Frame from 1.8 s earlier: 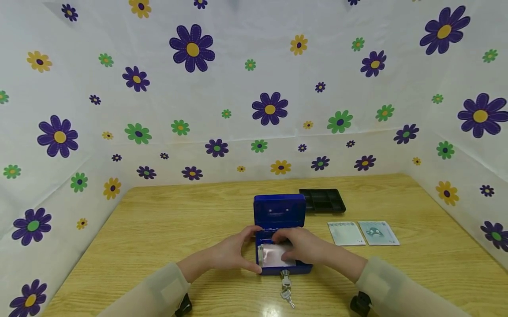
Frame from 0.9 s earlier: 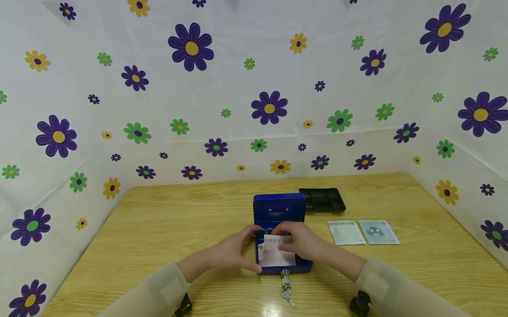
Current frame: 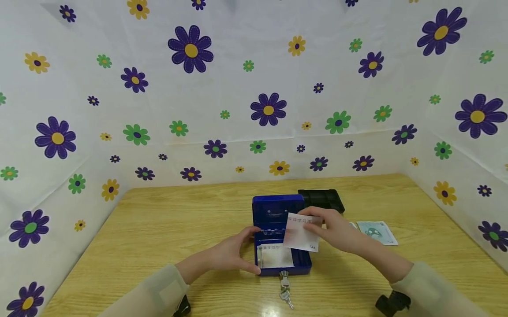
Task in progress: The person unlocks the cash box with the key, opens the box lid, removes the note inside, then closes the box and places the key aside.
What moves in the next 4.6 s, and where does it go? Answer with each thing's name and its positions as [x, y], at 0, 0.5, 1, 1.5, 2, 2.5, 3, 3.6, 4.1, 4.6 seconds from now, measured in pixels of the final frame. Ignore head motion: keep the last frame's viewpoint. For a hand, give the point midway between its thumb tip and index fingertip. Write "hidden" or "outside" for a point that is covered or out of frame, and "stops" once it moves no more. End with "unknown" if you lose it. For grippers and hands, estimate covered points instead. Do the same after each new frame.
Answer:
pink play banknote: [302, 232] [362, 221] [403, 221] [421, 231] [414, 232] stops
right hand: [300, 220] [355, 207] [394, 206] [407, 218] [400, 221] [392, 215] [334, 222] [279, 243] [273, 247] [272, 244]

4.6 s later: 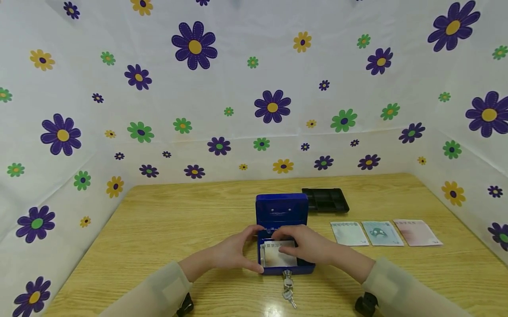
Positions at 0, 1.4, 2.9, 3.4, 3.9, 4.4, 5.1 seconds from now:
tan play banknote: [280, 254] [282, 254] [332, 233] [363, 244] [355, 263] [341, 263] [343, 269]
right hand: [275, 243] [275, 244] [323, 219] [351, 227] [342, 247] [327, 248] [327, 243]

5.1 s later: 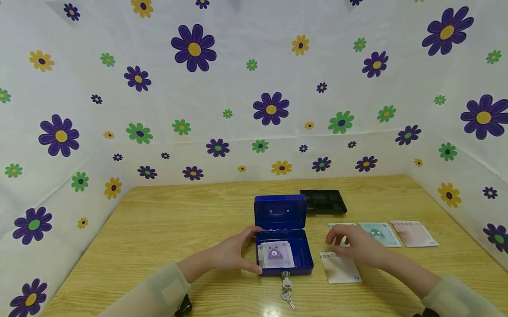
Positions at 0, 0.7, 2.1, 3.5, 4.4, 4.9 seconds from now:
purple monster play banknote: [278, 254] [278, 254] [279, 258] [286, 248] [355, 241] [383, 261]
right hand: [326, 244] [282, 244] [277, 248] [282, 235] [346, 227] [369, 245]

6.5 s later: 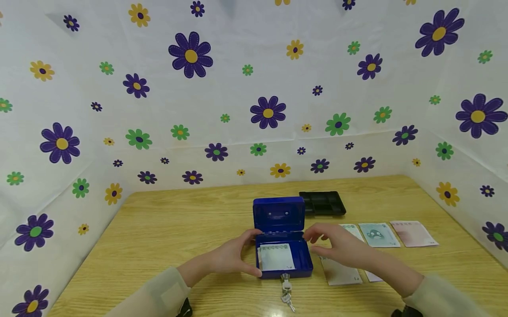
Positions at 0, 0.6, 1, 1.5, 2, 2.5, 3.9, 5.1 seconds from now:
pale green play banknote: [277, 257] [277, 257] [277, 258] [278, 258] [279, 257] [280, 256] [351, 237] [417, 263]
right hand: [306, 241] [275, 248] [274, 249] [275, 248] [275, 246] [275, 243] [345, 220] [401, 244]

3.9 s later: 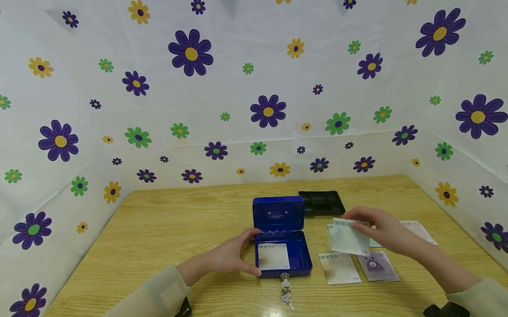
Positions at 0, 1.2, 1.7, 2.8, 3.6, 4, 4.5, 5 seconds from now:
pale green play banknote: [351, 237] [416, 263] [420, 266] stops
right hand: [344, 220] [401, 244] [402, 248] [338, 234] [275, 248] [272, 250] [271, 250] [272, 245]

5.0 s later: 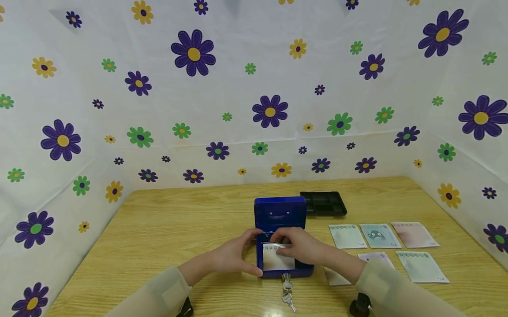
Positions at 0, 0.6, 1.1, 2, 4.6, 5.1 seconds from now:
tan play banknote: [279, 257] [279, 257] [283, 249] [364, 242] [463, 267] [463, 267]
right hand: [273, 245] [273, 244] [278, 234] [353, 224] unknown

